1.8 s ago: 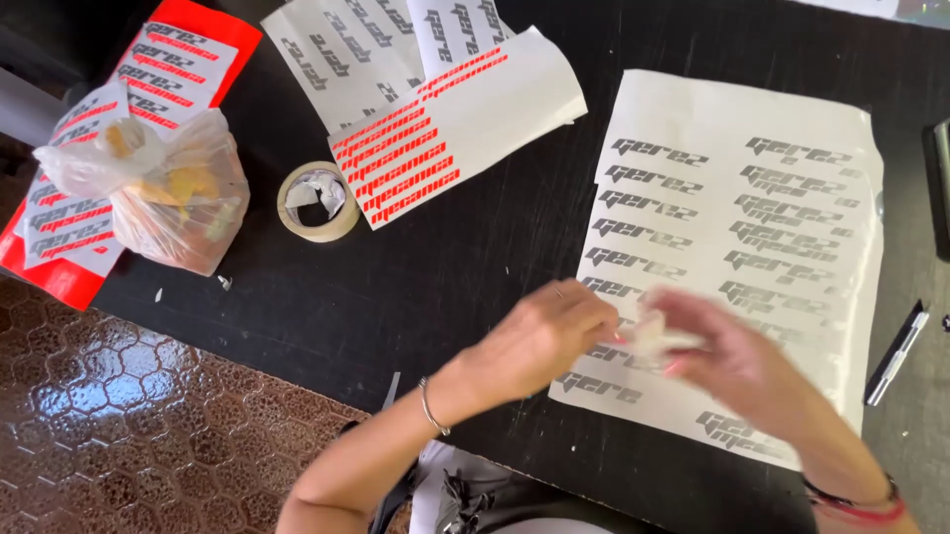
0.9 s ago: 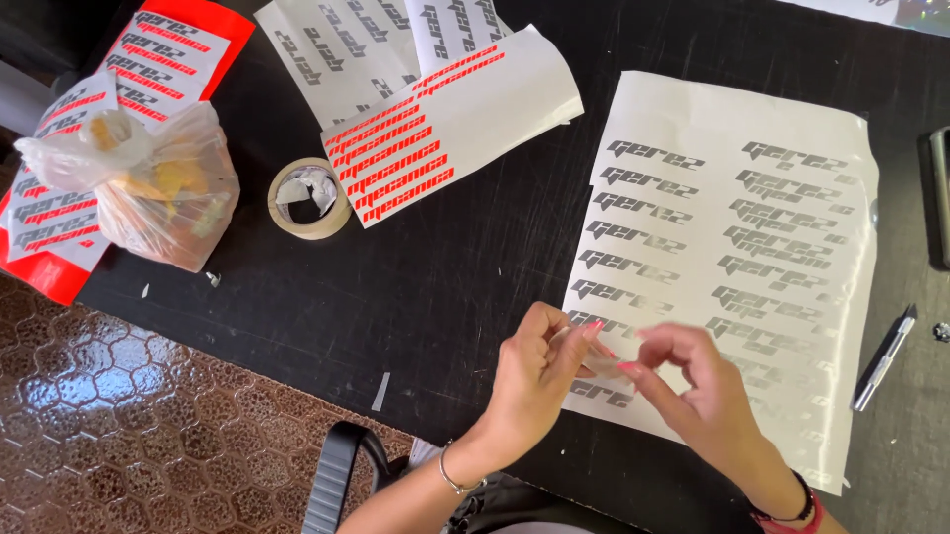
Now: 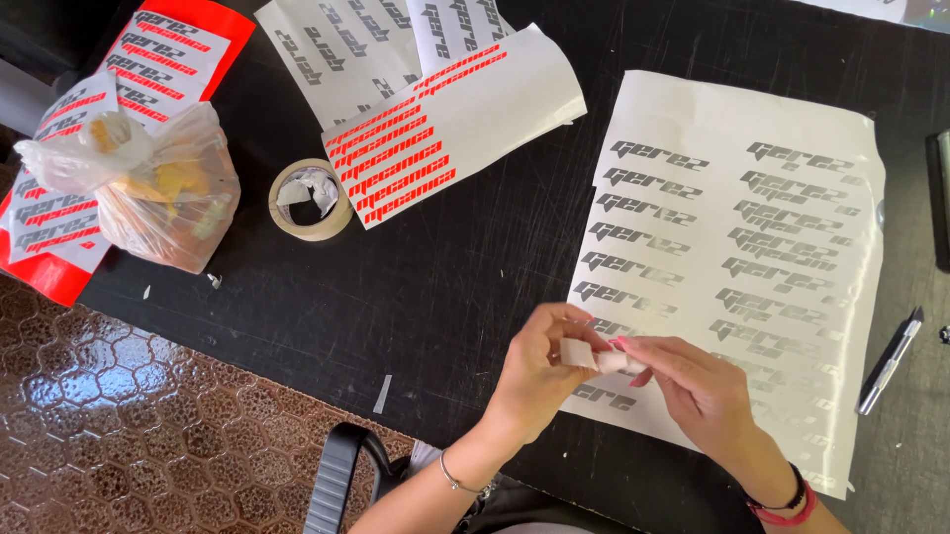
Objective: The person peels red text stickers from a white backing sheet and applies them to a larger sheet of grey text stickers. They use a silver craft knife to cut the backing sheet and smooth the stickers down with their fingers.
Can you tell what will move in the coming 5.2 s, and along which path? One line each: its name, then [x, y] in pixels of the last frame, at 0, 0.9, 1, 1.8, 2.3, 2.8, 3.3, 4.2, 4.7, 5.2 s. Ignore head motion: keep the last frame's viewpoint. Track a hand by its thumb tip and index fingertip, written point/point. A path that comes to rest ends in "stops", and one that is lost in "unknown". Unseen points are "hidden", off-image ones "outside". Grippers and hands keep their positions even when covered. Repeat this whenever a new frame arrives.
strip of translucent transfer tape: [600, 359] [629, 358] [626, 362] [618, 350] [613, 358] [615, 356] [613, 372] [611, 345] [608, 348] [636, 355]
left hand: [611, 366]/[589, 324] [604, 350]/[616, 351] [603, 347]/[613, 350] [606, 352]/[606, 343] [610, 364]/[608, 356] [598, 353]/[592, 348] [599, 373]/[602, 366] [600, 330]/[587, 338] [604, 332]/[598, 336] [529, 325]/[532, 318]
right hand: [655, 358]/[626, 344] [686, 341]/[650, 345] [651, 355]/[647, 361] [656, 346]/[656, 349] [654, 344]/[652, 344] [659, 398]/[638, 338] [633, 365]/[629, 370] [633, 374]/[638, 353] [636, 356]/[642, 355] [646, 343]/[646, 347]

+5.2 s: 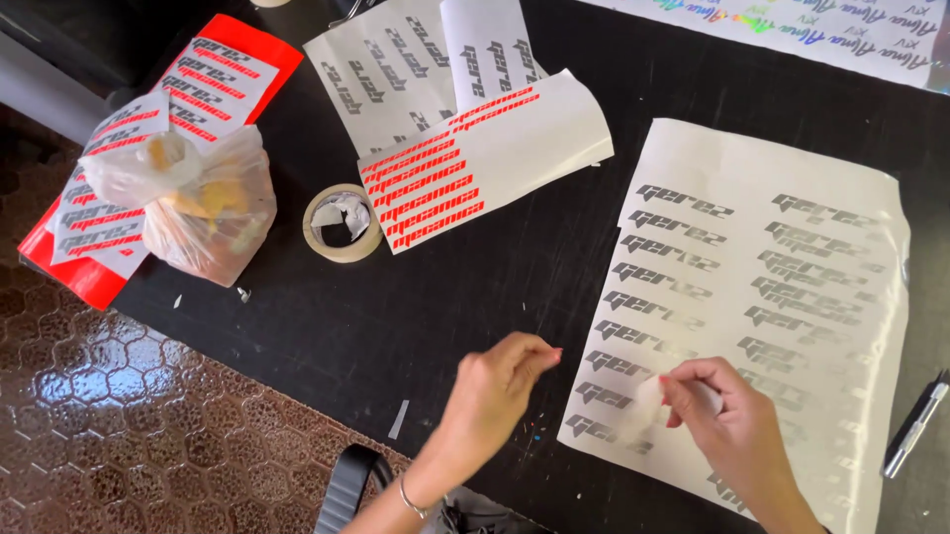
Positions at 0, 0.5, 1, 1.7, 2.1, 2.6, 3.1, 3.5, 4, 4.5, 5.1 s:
strip of translucent transfer tape: [653, 398] [663, 424] [662, 407] [663, 413] [605, 447] [533, 441] [541, 410] [501, 297] [484, 269] [486, 265] [479, 269]
white backing sheet with red text stickers: [485, 160] [485, 158] [496, 158] [464, 304] stops
red 'mecanica' text sticker: [496, 113] [494, 117] [506, 125] [483, 265] stops
left hand: [548, 361]/[552, 354] [523, 195]/[502, 147] [489, 210]/[461, 165] [491, 408]/[458, 360] [562, 450]/[575, 443] [513, 423]/[530, 393] [505, 385]/[522, 367] [430, 304]/[437, 308] [429, 274]/[429, 266] stops
right hand: [663, 387]/[663, 390] [654, 429]/[678, 435] [670, 401]/[687, 412] [659, 418]/[680, 424] [592, 455]/[636, 465] [533, 508]/[554, 501] [574, 482]/[590, 486] [567, 273]/[579, 288] [531, 247]/[543, 249] [534, 247]/[545, 250] [511, 276]/[501, 269]

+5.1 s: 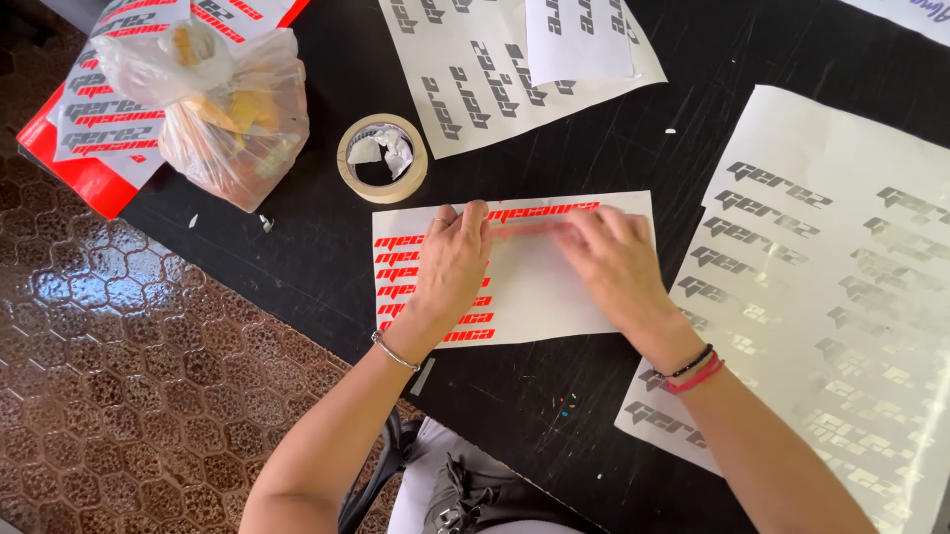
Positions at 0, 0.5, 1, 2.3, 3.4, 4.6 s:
strip of translucent transfer tape: [534, 230] [533, 230] [538, 230] [534, 230] [572, 228] [578, 227]
left hand: [483, 229]/[485, 218] [484, 230]/[484, 221] [480, 229]/[482, 218] [478, 224]/[474, 208] [572, 248]/[562, 237] [580, 253]/[572, 226]
right hand: [571, 242]/[560, 233] [583, 264]/[562, 230] [611, 264]/[599, 229] [582, 255]/[572, 232] [595, 239]/[598, 238] [618, 230]/[626, 235]

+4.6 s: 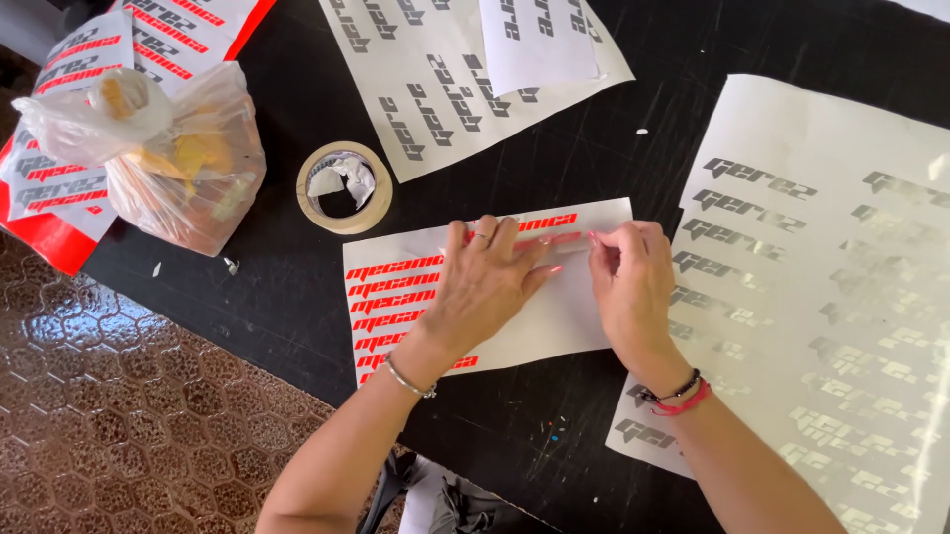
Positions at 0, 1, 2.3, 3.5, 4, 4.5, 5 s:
left hand: [555, 272]/[545, 243] [560, 286]/[552, 256] [539, 307]/[525, 259] [525, 284]/[524, 254] [509, 311]/[493, 266] [508, 310]/[498, 250] [507, 308]/[498, 257]

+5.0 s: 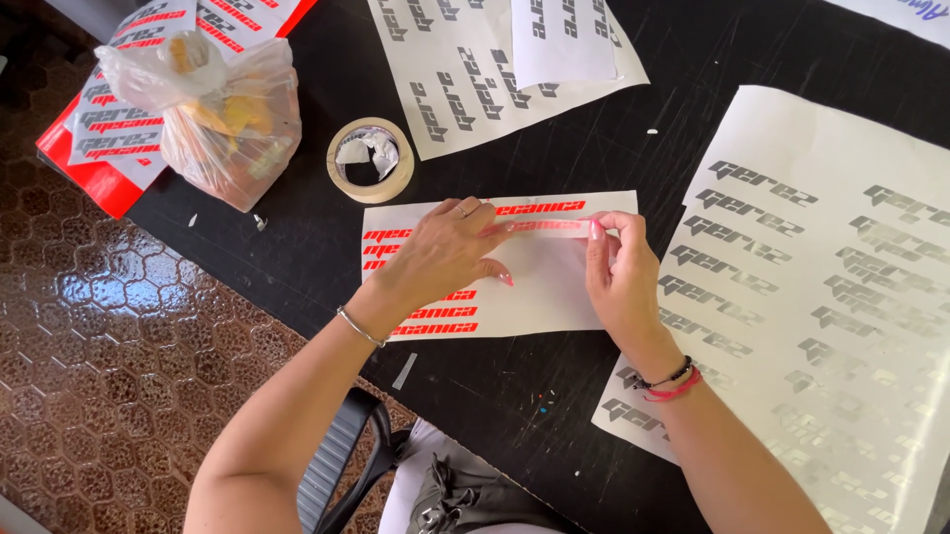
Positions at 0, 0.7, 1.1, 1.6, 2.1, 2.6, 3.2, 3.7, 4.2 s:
strip of translucent transfer tape: [542, 228] [535, 229] [536, 231] [530, 234] [518, 235] [666, 214] [658, 475] [680, 424] [679, 422]
red 'mecanica' text sticker: [542, 225] [535, 226] [536, 228] [530, 231] [518, 234] [666, 207] [661, 470] [682, 422] [680, 421]
left hand: [509, 282]/[505, 236] [487, 276]/[478, 251] [493, 270]/[494, 236] [484, 262]/[459, 181] [457, 234]/[444, 186] [510, 204]/[499, 207] [586, 419]/[598, 409] [596, 362]/[630, 372] [604, 364]/[630, 371]
right hand: [589, 229]/[597, 223] [597, 230]/[600, 224] [595, 231]/[600, 224] [595, 238]/[599, 233] [601, 245]/[603, 241] [857, 205]/[878, 221] [740, 512]/[745, 531] [750, 452]/[763, 477] [750, 452]/[762, 472]

